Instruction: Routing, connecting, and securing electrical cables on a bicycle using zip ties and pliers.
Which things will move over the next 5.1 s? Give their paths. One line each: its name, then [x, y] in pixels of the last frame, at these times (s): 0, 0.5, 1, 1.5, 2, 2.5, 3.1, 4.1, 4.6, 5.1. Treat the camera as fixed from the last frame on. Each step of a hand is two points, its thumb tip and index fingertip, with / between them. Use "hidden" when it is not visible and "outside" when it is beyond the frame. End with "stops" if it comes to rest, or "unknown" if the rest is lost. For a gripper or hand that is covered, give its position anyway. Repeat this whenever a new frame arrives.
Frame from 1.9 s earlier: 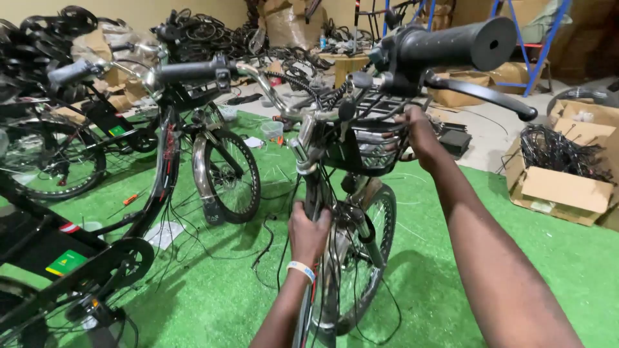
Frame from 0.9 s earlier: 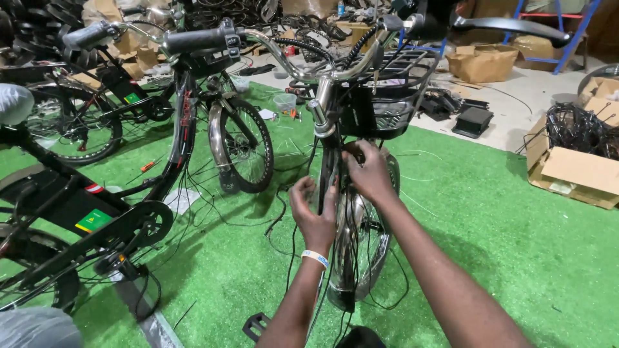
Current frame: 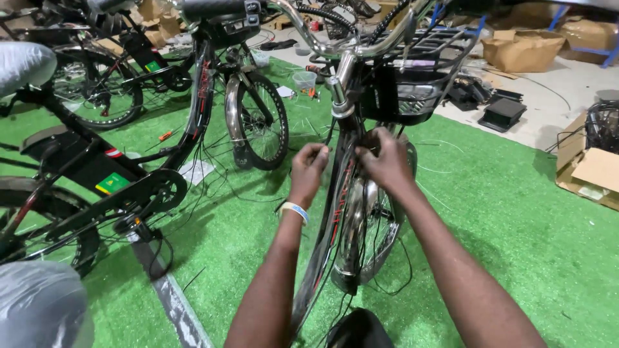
long black cable with red connectors: [317, 157] [232, 110] [289, 222] [298, 215] [275, 254] [275, 311] [260, 314] [274, 286] [272, 301] [266, 300]
thin black cable: [385, 193] [412, 197] [403, 226] [410, 223] [406, 272] [406, 272] [406, 272] [406, 272] hidden hidden
left hand: [326, 152]/[329, 148] [239, 108]/[240, 102] [291, 214]/[301, 219] [301, 217]/[308, 208] [275, 241]/[277, 227] outside outside outside outside outside
right hand: [356, 156]/[366, 143] [403, 185]/[403, 188] [401, 215]/[396, 236] [410, 218]/[404, 232] [300, 303]/[297, 278] [273, 293]/[267, 299] [256, 315]/[257, 310] [265, 280]/[270, 275] [271, 268]/[265, 277] [264, 288]/[270, 286]

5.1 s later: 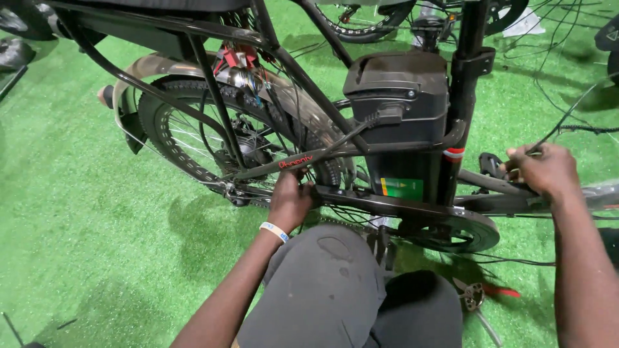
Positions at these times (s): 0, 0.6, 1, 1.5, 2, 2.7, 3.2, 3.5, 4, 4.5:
long black cable with red connectors: [530, 152] [506, 150] [543, 139] [509, 153] [520, 142] [506, 140] [561, 123] [518, 141] [510, 175] [371, 183]
left hand: [308, 186]/[303, 171] [300, 179]/[301, 185] [319, 188]/[317, 190] [377, 243]/[377, 236] [400, 240]/[400, 233] [410, 220]/[404, 214] [395, 214]/[384, 211] [394, 213]/[384, 213] [379, 216]/[377, 216] [382, 212]/[379, 212]
right hand: [511, 155]/[515, 161] [502, 147]/[495, 163] [573, 116]/[553, 127] [489, 165]/[489, 174] [497, 144]/[495, 145] [483, 144]/[485, 150] [544, 121]/[541, 118] [494, 150]/[494, 153] [543, 114]/[538, 143] [358, 188]/[361, 169]

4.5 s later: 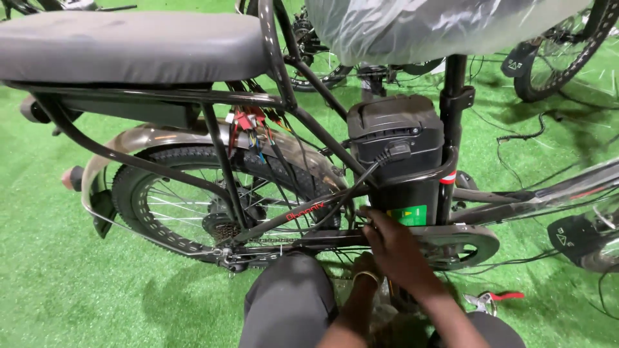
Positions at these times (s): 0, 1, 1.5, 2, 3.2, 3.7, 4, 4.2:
long black cable with red connectors: [362, 220] [342, 211] [322, 200] [299, 169] [268, 157] [261, 160] [271, 156] [274, 157]
left hand: [369, 245]/[366, 246] [349, 253]/[347, 253] [279, 167]/[255, 130] [273, 153]/[277, 151] [250, 155]/[251, 141] [249, 161]/[250, 145] [258, 155]/[259, 145] [263, 154]/[263, 145]
right hand: [369, 232]/[365, 212] [345, 210]/[346, 204] [339, 220]/[342, 207] [332, 113]/[338, 108] [272, 160]/[274, 145] [266, 158]/[266, 152] [277, 157]/[270, 165] [272, 154]/[273, 159]

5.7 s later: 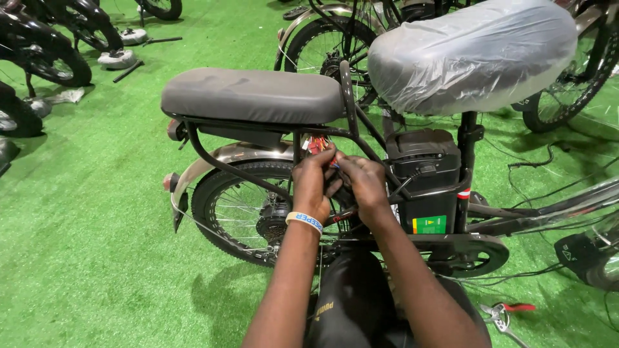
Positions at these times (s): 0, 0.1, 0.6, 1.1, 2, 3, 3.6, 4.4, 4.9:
long black cable with red connectors: [336, 166] [334, 166] [336, 165] [332, 169] [332, 170] [380, 187] [368, 191] [365, 200] [366, 195]
left hand: [332, 150]/[331, 150] [333, 153]/[330, 152] [329, 158]/[328, 154] [328, 152]/[328, 153] [330, 145]/[336, 144] [351, 187]/[347, 175] [370, 199]/[371, 194] [369, 198]/[371, 200] [369, 169]/[374, 164]
right hand: [340, 153]/[336, 163] [337, 156]/[334, 162] [339, 158]/[337, 158] [338, 159]/[337, 165] [340, 154]/[334, 164] [389, 180]/[383, 181] [386, 187]/[387, 178] [400, 199]/[398, 194] [403, 203]/[405, 193]

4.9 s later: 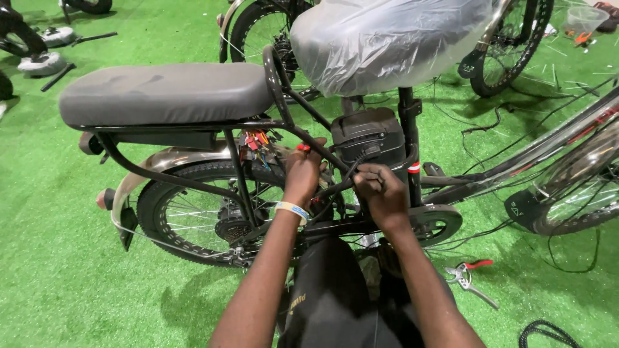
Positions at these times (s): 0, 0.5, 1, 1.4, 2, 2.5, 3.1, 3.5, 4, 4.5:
long black cable with red connectors: [329, 174] [297, 154] [291, 146] [292, 159] [266, 156] [260, 164] [501, 169] [496, 167] [506, 169] [500, 164]
left hand: [319, 149]/[325, 143] [302, 133]/[308, 132] [305, 143]/[311, 152] [298, 159]/[307, 160] [282, 145]/[276, 136] [283, 162]/[267, 153] [334, 198]/[319, 177] [415, 230]/[411, 231] [505, 174]/[508, 173] [494, 169]/[497, 171]
right hand: [357, 180]/[359, 169] [387, 203]/[386, 193] [496, 203]/[493, 197] [499, 172]/[497, 165] [408, 148]/[404, 141] [439, 164]/[436, 156] [517, 188]/[517, 187] [523, 185]/[526, 181] [529, 205]/[528, 208] [558, 131]/[598, 111]

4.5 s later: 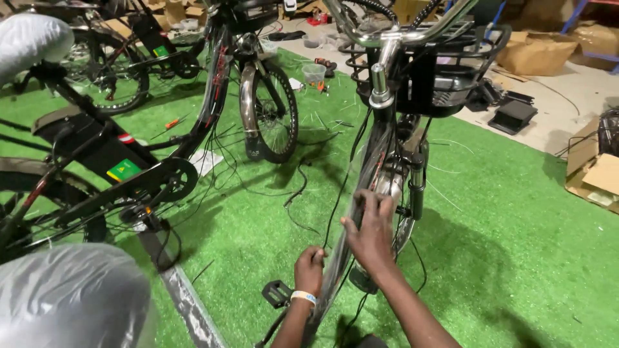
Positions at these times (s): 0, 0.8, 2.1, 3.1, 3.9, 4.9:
long black cable with red connectors: [323, 246] [314, 191] [321, 225] [334, 228] [255, 208] [324, 219]
left hand: [322, 253]/[325, 253] [312, 193]/[321, 195] [344, 64]/[354, 64] [301, 257]/[311, 261] [242, 223]/[254, 214] [312, 277]/[321, 281]
right hand: [344, 218]/[359, 192] [325, 223]/[318, 211] [362, 274]/[368, 285] [470, 70]/[448, 71] [251, 320]/[260, 317] [332, 166]/[341, 134]

